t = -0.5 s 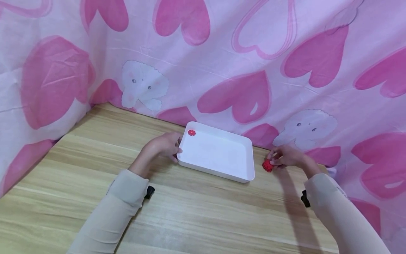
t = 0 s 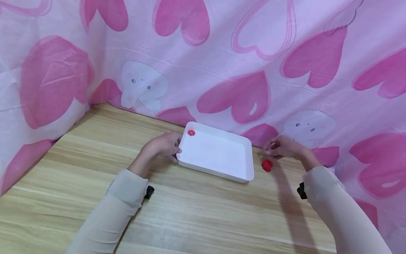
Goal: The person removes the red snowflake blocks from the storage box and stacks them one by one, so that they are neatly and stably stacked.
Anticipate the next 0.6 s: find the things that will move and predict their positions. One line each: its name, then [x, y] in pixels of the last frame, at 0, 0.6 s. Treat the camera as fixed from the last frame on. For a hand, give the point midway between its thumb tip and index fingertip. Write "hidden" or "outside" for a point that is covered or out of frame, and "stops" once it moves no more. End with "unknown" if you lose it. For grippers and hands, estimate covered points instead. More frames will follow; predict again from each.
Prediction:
right hand: [267, 152] [249, 143]

